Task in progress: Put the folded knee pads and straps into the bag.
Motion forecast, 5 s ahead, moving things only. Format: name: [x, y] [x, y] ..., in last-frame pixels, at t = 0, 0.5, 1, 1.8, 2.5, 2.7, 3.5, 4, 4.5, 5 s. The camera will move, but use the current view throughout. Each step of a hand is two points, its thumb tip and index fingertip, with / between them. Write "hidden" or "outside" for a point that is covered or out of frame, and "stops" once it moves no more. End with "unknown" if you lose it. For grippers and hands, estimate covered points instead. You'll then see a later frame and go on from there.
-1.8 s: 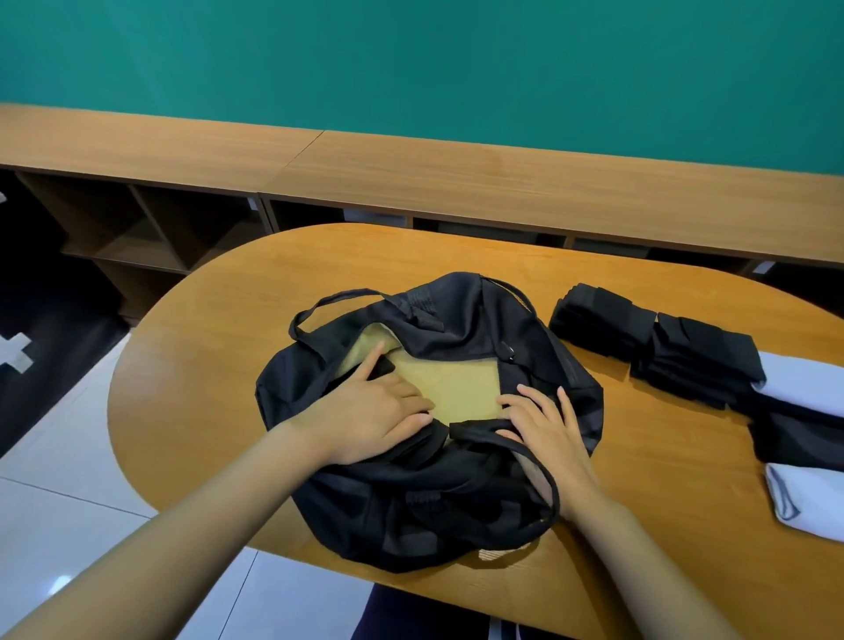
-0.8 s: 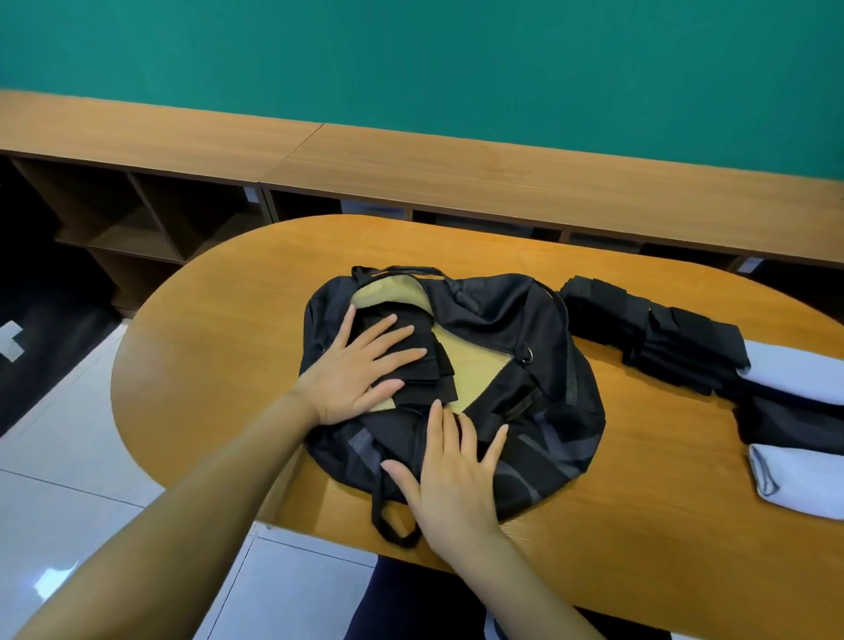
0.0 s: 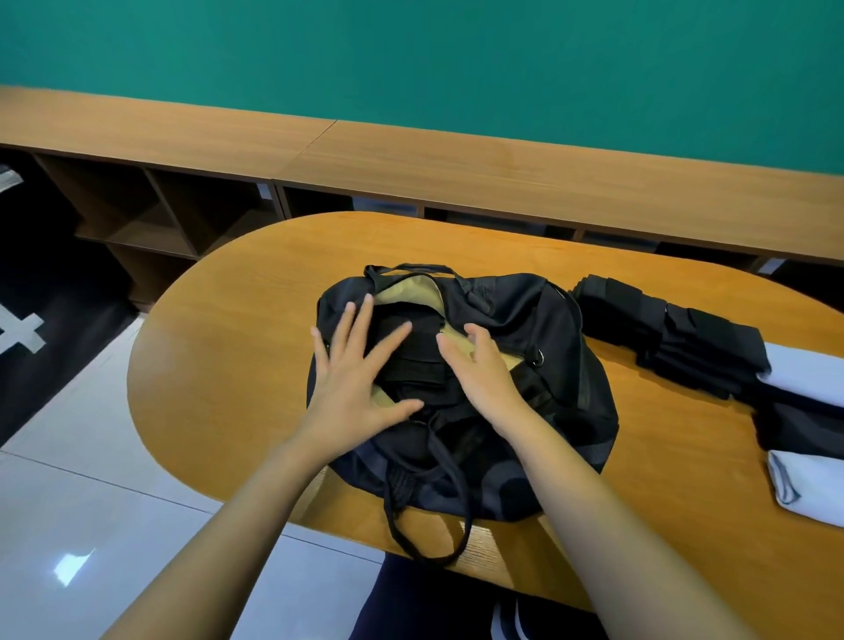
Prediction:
folded black strap bundle: [413, 354] [384, 348] [380, 354] [388, 358] [382, 364] [425, 372] stops
left hand: [424, 397]/[408, 320] [399, 387]/[334, 311] [342, 368]/[310, 316] [427, 427]/[437, 384] [442, 426]/[439, 392] [449, 336]/[459, 285] [451, 376]/[432, 305] [480, 370]/[460, 304] [641, 287]/[596, 246] [625, 312]/[570, 273]
right hand: [439, 331]/[460, 321] [385, 368]/[415, 328] [384, 387]/[372, 346] [445, 428]/[459, 414] [452, 438]/[459, 416] [452, 436]/[459, 414] [470, 446]/[474, 424] [525, 413]/[519, 394] [613, 265]/[622, 256] [601, 293]/[620, 306]

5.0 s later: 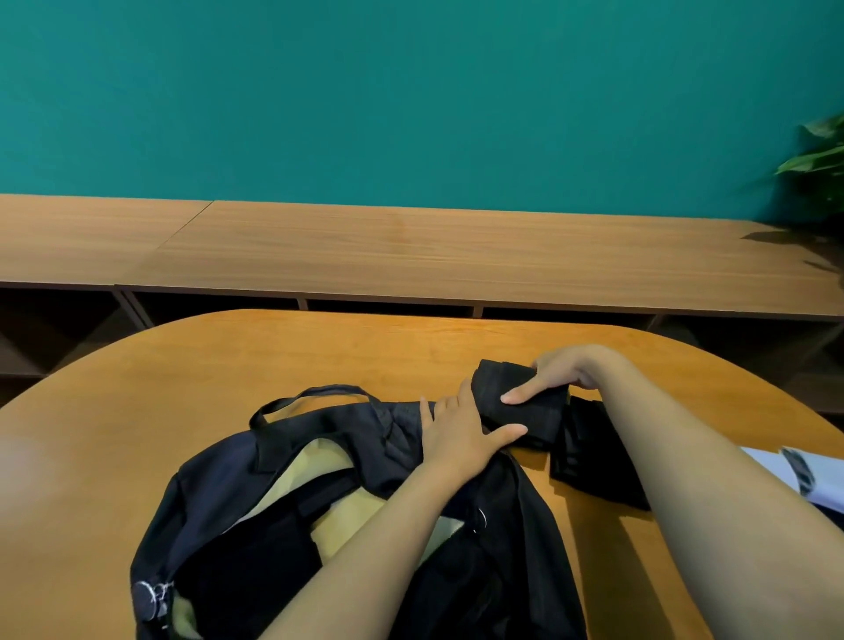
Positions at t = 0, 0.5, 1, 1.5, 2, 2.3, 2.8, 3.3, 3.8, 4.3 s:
black duffel bag: [359, 528] [359, 528] [376, 564] [383, 564] [375, 577] [380, 556] stops
folded black strap bundle: [518, 401] [522, 360] [379, 522] [373, 462] [378, 478] [389, 468] [394, 436] stops
left hand: [525, 423]/[465, 372] [455, 418]/[429, 351] [301, 366]/[320, 354] [347, 403]/[347, 392] [380, 471]/[355, 436] [425, 524]/[434, 403] [400, 485]/[409, 398] [391, 535]/[374, 440] [372, 524]/[369, 439] [355, 516]/[368, 436]
right hand: [498, 399]/[525, 402] [505, 365]/[530, 347] [360, 521]/[377, 517] [354, 438]/[400, 432] [399, 575]/[413, 510] [439, 557]/[472, 523] [438, 562]/[468, 534] [438, 563]/[470, 534] [462, 573]/[497, 537] [465, 579]/[503, 549]

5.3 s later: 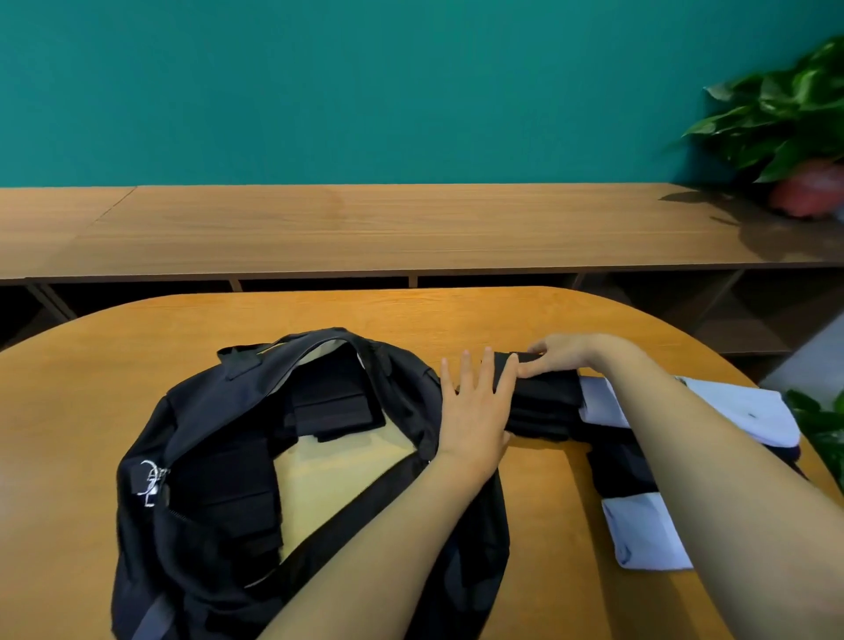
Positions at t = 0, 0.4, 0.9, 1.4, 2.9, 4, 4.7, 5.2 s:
black duffel bag: [311, 491] [311, 491] [311, 491] [311, 491] [323, 507] [318, 518] [338, 505] [396, 510]
folded black strap bundle: [541, 393] [536, 391] [523, 353] [441, 476] [347, 501] [316, 490] [325, 497] [401, 503]
left hand: [506, 423]/[507, 347] [494, 421]/[487, 354] [493, 358]/[459, 306] [467, 555]/[412, 425] [391, 486]/[391, 479] [360, 505]/[348, 505] [375, 418]/[361, 375] [341, 405]/[331, 356]
right hand: [507, 369]/[526, 362] [496, 372]/[525, 370] [504, 334]/[513, 321] [424, 544]/[464, 433] [404, 518]/[408, 500] [450, 558]/[469, 552] [402, 327]/[406, 329] [366, 497]/[388, 494]

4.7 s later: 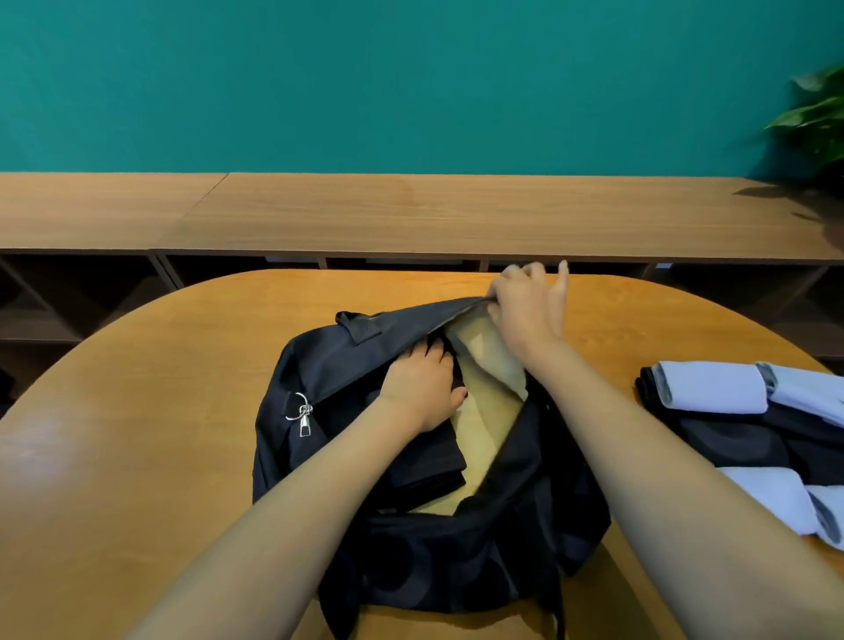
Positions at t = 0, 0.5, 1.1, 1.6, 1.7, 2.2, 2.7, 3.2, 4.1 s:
black duffel bag: [429, 455] [490, 460] stops
folded black strap bundle: [415, 449] [489, 456] stops
folded light grey knee pad: [772, 497] [772, 497] [772, 497] [772, 497] [747, 502] [736, 528] [736, 528] [720, 536] [526, 415]
folded light grey knee pad: [828, 515] [828, 515] [828, 515] [828, 515] [828, 515] outside [801, 515] [723, 510] [544, 405]
left hand: [464, 381]/[447, 344] [434, 367]/[423, 324] [520, 374]/[502, 336] [537, 440]/[517, 404] [544, 437]/[517, 395] [528, 429]/[508, 396] [520, 425]/[510, 389] [520, 427]/[511, 392] [517, 452]/[512, 413]
right hand: [490, 300]/[492, 303] [465, 443]/[476, 448] [572, 450]/[569, 456] [707, 463]/[695, 433] [738, 490]/[736, 469] outside [800, 545]/[806, 482] [713, 551]/[721, 475] [538, 444]/[573, 409]

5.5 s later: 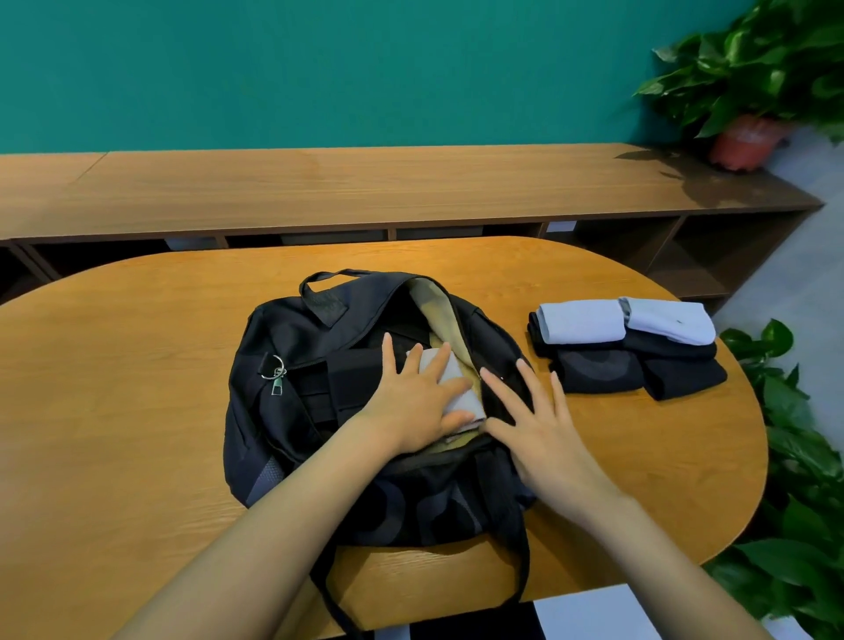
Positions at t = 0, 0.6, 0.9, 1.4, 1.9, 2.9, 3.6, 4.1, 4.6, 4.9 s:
black duffel bag: [382, 409] [382, 409] [395, 403] [395, 402] [371, 396] stops
folded light grey knee pad: [446, 396] [442, 403] [442, 403] [438, 405] [418, 373] stops
folded light grey knee pad: [454, 385] [452, 393] [452, 393] [447, 392] [435, 369] stops
folded light grey knee pad: [580, 321] [580, 321] [580, 321] [580, 321] [580, 321] [563, 321] [541, 320] [547, 329] [563, 367] [558, 359]
folded black knee pad: [571, 344] [571, 344] [571, 344] [571, 344] [571, 344] [571, 344] [541, 335] [562, 361] [554, 385] [554, 385]
left hand: [470, 409]/[467, 378] [462, 361]/[442, 313] [448, 367]/[419, 322] [472, 383]/[463, 355] [414, 329]/[424, 293] [412, 316]/[408, 286] [412, 317]/[413, 297] [534, 317]/[517, 298] [543, 347]/[540, 349] [541, 345]/[538, 341]
right hand: [516, 451]/[486, 432] [470, 327]/[477, 318] [467, 260]/[474, 267] [470, 263]/[481, 267] [462, 412]/[456, 411] [560, 318]/[551, 290] [532, 320]/[547, 303] [546, 316]/[551, 306] [632, 324]/[629, 306] [667, 317]/[662, 287]

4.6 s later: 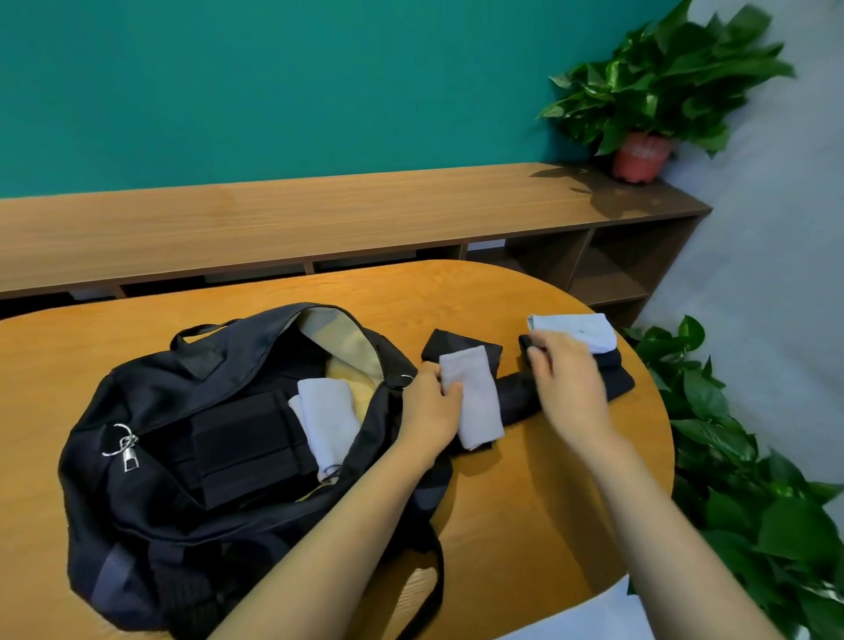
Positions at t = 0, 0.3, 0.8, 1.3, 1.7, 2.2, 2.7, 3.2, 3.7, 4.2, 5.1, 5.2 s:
folded light grey knee pad: [471, 396] [468, 387] [460, 378] [439, 366] [416, 389] [360, 388] [289, 414] [307, 422] [294, 435] stops
folded light grey knee pad: [575, 331] [566, 334] [520, 330] [486, 338] [446, 379] [377, 383] [300, 409] [308, 412] [290, 424] stops
folded black knee pad: [464, 425] [464, 425] [464, 425] [464, 425] [464, 425] [464, 425] [464, 425] [464, 425] [439, 407] [442, 413] [472, 348] [466, 341]
left hand: [451, 378]/[449, 379] [450, 375]/[448, 371] [442, 365]/[441, 370] [425, 355]/[419, 353] [416, 353]/[429, 365] [366, 356]/[376, 378] [251, 425]/[252, 393] [332, 413]/[333, 401] [295, 426]/[299, 418] [294, 421]/[303, 411] stops
right hand: [534, 346]/[532, 327] [574, 332]/[568, 302] [521, 314]/[536, 319] [481, 333]/[506, 322] [451, 350]/[451, 381] [345, 432]/[363, 338] [265, 446]/[289, 374] [344, 440]/[345, 404] [411, 380]/[419, 365] [425, 407]/[453, 362] [459, 349]/[474, 344] [455, 341]/[471, 332]

